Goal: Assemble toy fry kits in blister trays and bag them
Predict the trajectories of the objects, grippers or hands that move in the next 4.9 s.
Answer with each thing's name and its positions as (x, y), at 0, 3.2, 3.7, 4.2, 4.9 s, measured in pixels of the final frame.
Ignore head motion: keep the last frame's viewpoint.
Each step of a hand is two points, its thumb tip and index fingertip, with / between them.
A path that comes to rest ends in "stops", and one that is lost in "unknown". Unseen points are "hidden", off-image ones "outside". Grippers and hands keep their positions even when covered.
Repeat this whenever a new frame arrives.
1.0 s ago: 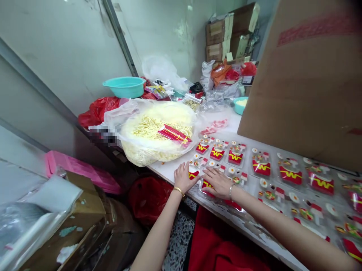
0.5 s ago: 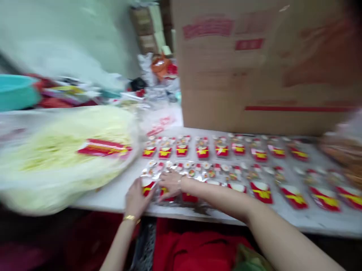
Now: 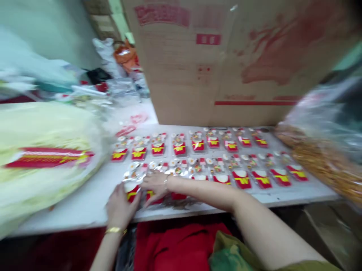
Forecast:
toy fry kit blister tray: (133, 187) hidden (177, 195) stops
stack of clear plastic bags: hidden hidden (84, 164) (120, 192) (115, 193)

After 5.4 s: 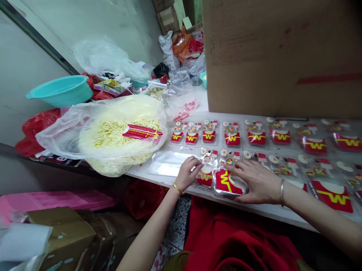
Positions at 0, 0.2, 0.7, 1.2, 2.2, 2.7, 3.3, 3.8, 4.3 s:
toy fry kit blister tray: (231, 181) (236, 184) (233, 184) (233, 180) (240, 174) (236, 180) (240, 189) hidden hidden
left hand: (203, 165)/(203, 169) (215, 170)/(215, 171) (219, 178)/(223, 167) (212, 183)/(212, 188) (231, 179)/(230, 171) (251, 167)/(247, 167) (264, 148)/(254, 151) (242, 138)/(239, 129) (192, 163)/(187, 163)
right hand: (237, 196)/(225, 167) (241, 202)/(227, 166) (236, 199)/(226, 169) (230, 192)/(227, 166) (248, 184)/(250, 155) (267, 168)/(257, 165) (267, 156)/(266, 161) unknown

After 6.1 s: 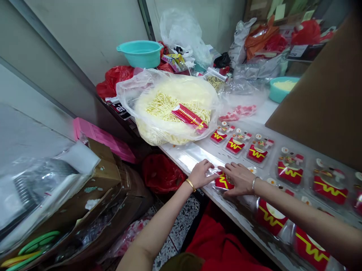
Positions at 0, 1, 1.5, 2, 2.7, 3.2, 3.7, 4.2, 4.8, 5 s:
toy fry kit blister tray: (226, 180) (217, 176) (219, 175) (224, 174) (217, 184) (250, 206) outside hidden hidden hidden
toy fry kit blister tray: (272, 211) (272, 211) (272, 211) (272, 211) (272, 211) (272, 211) (272, 211) (272, 211) (274, 207) (265, 203)
left hand: (219, 176)/(215, 170) (208, 182)/(206, 186) (213, 179)/(217, 166) (215, 175)/(214, 173) (248, 167)/(243, 167) (273, 154)/(263, 156) (299, 167)/(288, 160) (227, 171)/(223, 170) (230, 173)/(228, 176) (232, 177)/(229, 180)
right hand: (225, 195)/(218, 168) (213, 185)/(211, 164) (220, 189)/(221, 160) (242, 168)/(243, 169) (242, 176)/(240, 175) (276, 180)/(272, 176) outside unknown

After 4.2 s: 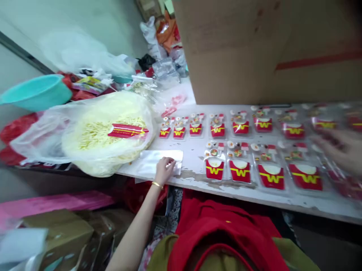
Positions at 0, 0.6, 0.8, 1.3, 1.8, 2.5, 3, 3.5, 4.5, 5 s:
toy fry kit blister tray: (214, 163) (214, 164) (211, 165) (199, 167) (194, 168) (192, 163) (192, 167) (187, 169) (217, 173) outside
left hand: (175, 161)/(174, 161) (180, 160)/(181, 163) (182, 162)/(182, 165) (180, 163)/(180, 167) (184, 173)/(182, 161) (186, 176)/(185, 179) (187, 177)/(188, 162) (189, 163)/(188, 163) (196, 132)/(192, 131) (191, 142)/(196, 143)

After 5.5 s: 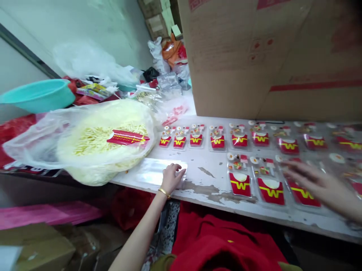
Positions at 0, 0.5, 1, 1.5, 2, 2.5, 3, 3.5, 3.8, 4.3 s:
toy fry kit blister tray: (240, 178) (230, 175) (222, 181) (213, 182) (210, 182) (206, 177) (207, 177) (213, 175) (211, 175) (197, 189)
left hand: (184, 168)/(182, 169) (185, 172)/(185, 175) (192, 176)/(191, 179) (197, 180)/(196, 179) (192, 181)/(194, 174) (200, 188)/(200, 190) (201, 182)/(204, 169) (202, 181)/(206, 169) (200, 182)/(203, 170) (212, 173)/(210, 173)

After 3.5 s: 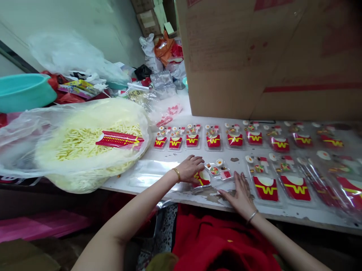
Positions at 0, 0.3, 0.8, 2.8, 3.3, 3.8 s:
toy fry kit blister tray: (322, 184) (322, 184) (322, 184) (322, 184) (357, 184) outside
toy fry kit blister tray: (332, 186) (332, 186) (332, 186) (332, 186) (361, 188) outside
toy fry kit blister tray: (351, 188) (351, 188) (351, 188) (351, 188) outside outside
toy fry kit blister tray: (210, 175) (208, 176) (196, 192) outside outside outside
left hand: (200, 183)/(204, 171) (198, 184)/(201, 171) (211, 175)/(209, 175) (330, 194)/(308, 174) outside outside
right hand: (222, 189)/(236, 172) (221, 178)/(229, 165) (221, 174)/(214, 172) outside/(355, 157) outside/(356, 157) outside

